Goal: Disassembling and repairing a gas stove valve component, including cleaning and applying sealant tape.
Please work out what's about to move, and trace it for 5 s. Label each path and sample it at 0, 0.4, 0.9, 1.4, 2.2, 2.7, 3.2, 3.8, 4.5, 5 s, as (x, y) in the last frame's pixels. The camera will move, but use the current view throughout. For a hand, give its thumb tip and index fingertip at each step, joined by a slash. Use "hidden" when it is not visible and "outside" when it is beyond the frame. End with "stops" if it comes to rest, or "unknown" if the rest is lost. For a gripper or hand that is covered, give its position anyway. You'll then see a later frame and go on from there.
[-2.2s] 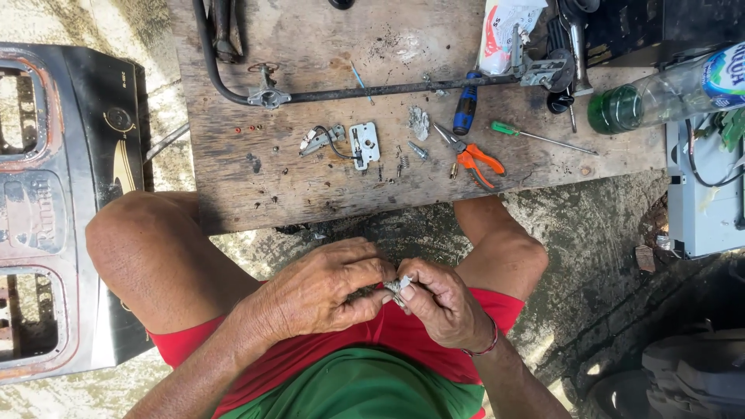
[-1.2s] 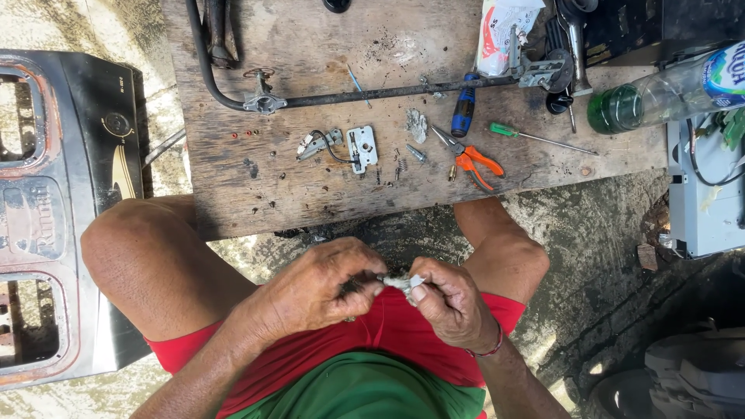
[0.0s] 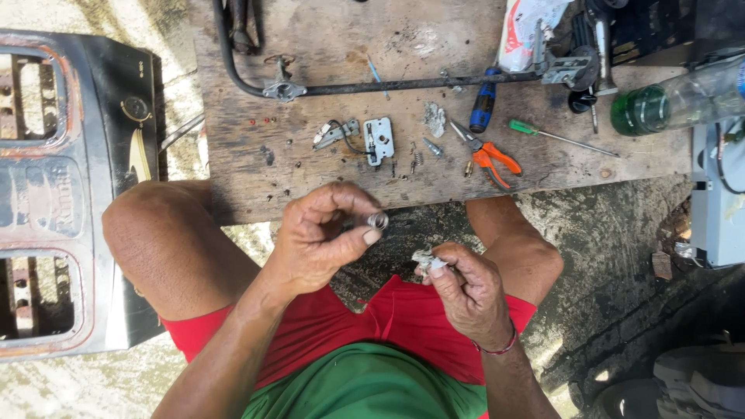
small metal coil spring: (378, 220) (384, 220) (379, 214) (381, 230) (372, 224) hidden hidden (336, 61) stops
crumpled dirty tissue wad: (428, 263) (437, 263) (432, 250) (394, 232) (434, 208) (434, 166) (432, 174) stops
left hand: (376, 238)/(373, 221) (380, 234)/(379, 214) (374, 230)/(374, 208) (385, 240)/(385, 219) (368, 229)/(365, 213) (347, 53)/(346, 45) (318, 58)/(329, 56) (376, 304)/(379, 304) (361, 302)/(358, 268) (241, 216)/(240, 204)
right hand: (430, 271)/(426, 265) (440, 272)/(436, 265) (433, 266)/(446, 237) (408, 228)/(399, 224) (443, 208)/(439, 199) (441, 175)/(439, 160) (459, 175)/(457, 157) (338, 297)/(323, 246) (340, 307)/(316, 266) (528, 233)/(540, 221)

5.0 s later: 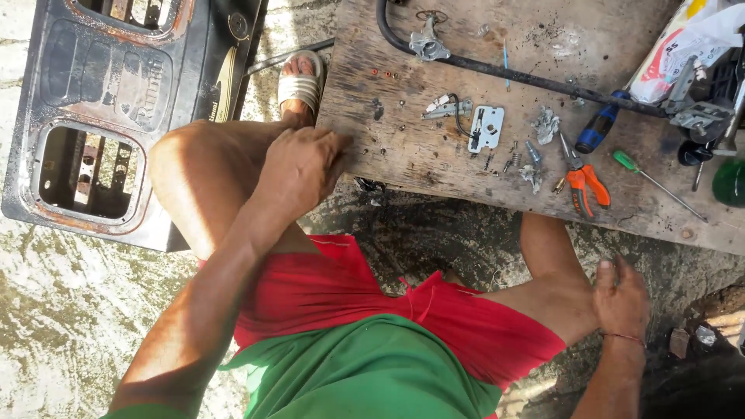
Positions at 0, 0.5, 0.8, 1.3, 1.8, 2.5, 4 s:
left hand: (348, 158)/(350, 146) (359, 153)/(363, 141) (368, 136)/(361, 131) (248, 101)/(222, 84) (293, 153)/(240, 102) (277, 124)/(268, 105) (305, 117)/(276, 97)
right hand: (599, 267)/(611, 259) (592, 276)/(596, 275) (588, 275)/(592, 275) (586, 276)/(589, 275) (580, 274)/(583, 270) (582, 269)/(584, 266) (598, 287)/(609, 265)

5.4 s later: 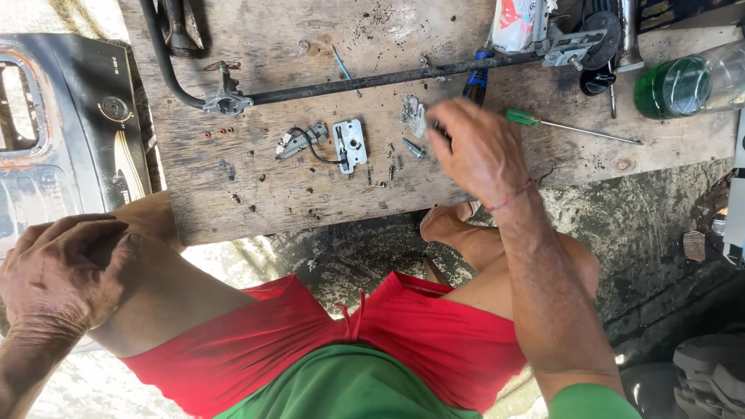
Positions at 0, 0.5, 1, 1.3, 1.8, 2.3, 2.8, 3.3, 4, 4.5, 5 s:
crumpled dirty tissue wad: hidden (418, 119) (417, 119) (427, 132) (427, 132) (427, 132) (427, 132) (427, 132) (427, 132) (427, 132) (413, 123)
crumpled grey tissue piece: (412, 114) (412, 114) (412, 114) (412, 114) (412, 114) (412, 114) (412, 114) (412, 114) (412, 114) (412, 114) (419, 100)
left hand: (136, 247)/(117, 234) (133, 254)/(119, 237) (129, 253)/(119, 244) (131, 255)/(117, 242) (136, 251)/(125, 239) (144, 240)/(128, 228) (149, 241)/(133, 227) (146, 242)/(134, 232) (147, 245)/(133, 233) (149, 249)/(137, 236) (307, 176)/(290, 139)
right hand: (433, 132)/(433, 123) (424, 120)/(423, 113) (424, 121)/(420, 109) (439, 110)/(440, 98) (471, 100)/(468, 89) (466, 110)/(464, 99) (467, 112)/(467, 98) (458, 116)/(457, 101) (460, 117)/(456, 104) (458, 128)/(443, 100) (438, 118)/(423, 106)

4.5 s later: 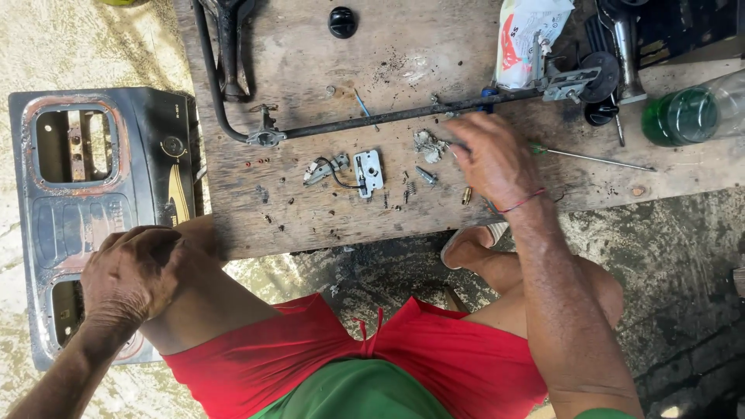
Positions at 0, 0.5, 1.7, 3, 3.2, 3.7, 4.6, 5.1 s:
crumpled dirty tissue wad: (433, 152) (416, 140) (317, 187) (320, 180) (319, 173) (289, 171) (296, 172) (296, 174)
crumpled grey tissue piece: (424, 140) (420, 123) hidden hidden hidden (319, 152) (332, 156) (332, 155)
igniter assembly with metal plate and wire: (347, 170) (341, 162) (349, 160) (351, 160) (345, 159) (323, 175) (328, 172) (332, 173)
left hand: (184, 250)/(174, 239) (323, 189)/(310, 156) (333, 179)/(342, 172) (352, 186)/(347, 168) (345, 183)/(340, 165) (335, 176)/(334, 164) (338, 180)/(322, 150) (343, 180)/(325, 150)
right hand: (459, 147)/(445, 122) (441, 139)/(428, 128) (357, 182)/(344, 170) (370, 176)/(364, 162) (368, 166)/(359, 154) (344, 163)/(331, 158) (353, 167)/(341, 160) (354, 171)/(344, 166)

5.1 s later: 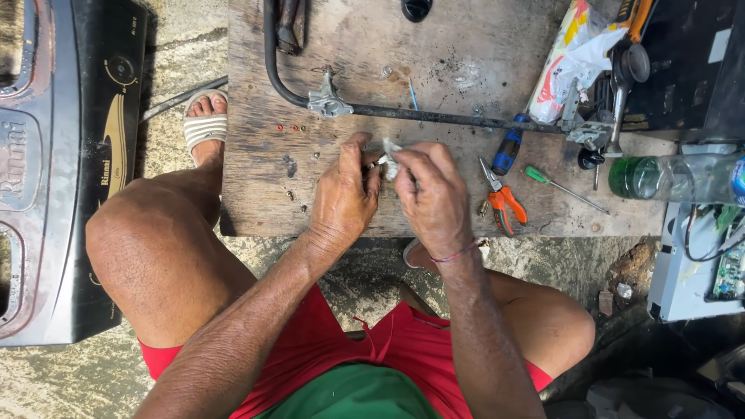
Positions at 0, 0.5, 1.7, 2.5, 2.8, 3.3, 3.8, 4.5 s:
crumpled dirty tissue wad: (389, 164) (454, 169) hidden hidden hidden hidden hidden hidden
crumpled grey tissue piece: (391, 148) (455, 157) (448, 132) stops
igniter assembly with metal plate and wire: (376, 164) (400, 159) (407, 164) (404, 167) (401, 169) (399, 177) stops
left hand: (373, 172)/(368, 137) (382, 161)/(366, 137) (404, 160)/(406, 147) (391, 161)/(387, 147) (391, 157)/(386, 142) (386, 156)/(384, 147) (385, 155)/(386, 149) (389, 161)/(384, 151)
right hand: (402, 168)/(395, 161) (460, 179)/(458, 168) (416, 164)/(415, 154) (420, 163)/(415, 149) (419, 158)/(410, 147) (417, 158)/(411, 152) (412, 162)/(407, 152) (414, 164)/(410, 155)

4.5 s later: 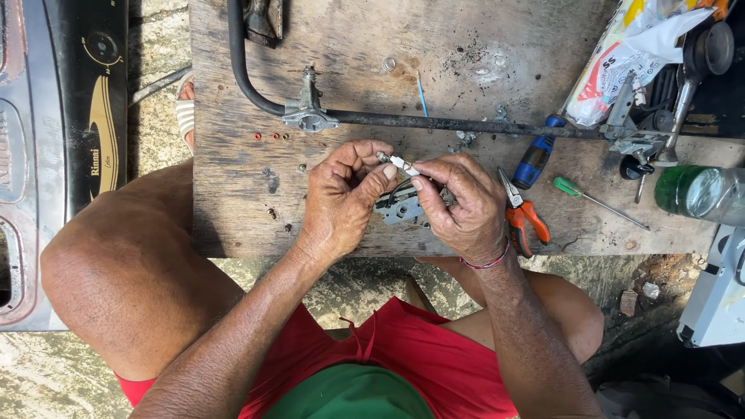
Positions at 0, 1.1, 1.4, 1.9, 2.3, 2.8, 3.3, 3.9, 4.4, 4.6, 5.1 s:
igniter assembly with metal plate and wire: (399, 184) (395, 179) (392, 179) (399, 183) (401, 182) (393, 181) (356, 186) (366, 186) (381, 175) (380, 182) (384, 191)
orange-handled needle-nose pliers: (520, 212) (520, 212) (520, 212) (520, 212) (520, 212) (520, 212) (520, 212) (517, 198) (464, 228) (430, 260) (429, 256)
left hand: (390, 167)/(387, 152) (391, 166)/(402, 147) (387, 166)/(398, 143) (393, 165)/(396, 147) (392, 170)/(402, 159) (396, 158)/(404, 143) (347, 151)/(355, 138) (380, 140)/(393, 132) (397, 138)/(415, 135) (399, 153)/(417, 156) (412, 172)/(426, 179)
right hand: (420, 175)/(416, 165) (415, 182)/(415, 177) (413, 186)/(411, 178) (420, 178)/(418, 170) (421, 181)/(421, 172) (421, 187)/(415, 177) (409, 281)/(400, 276) (507, 218)/(532, 183) (452, 248)/(452, 233) (430, 273)/(413, 262) (429, 267)/(413, 251)

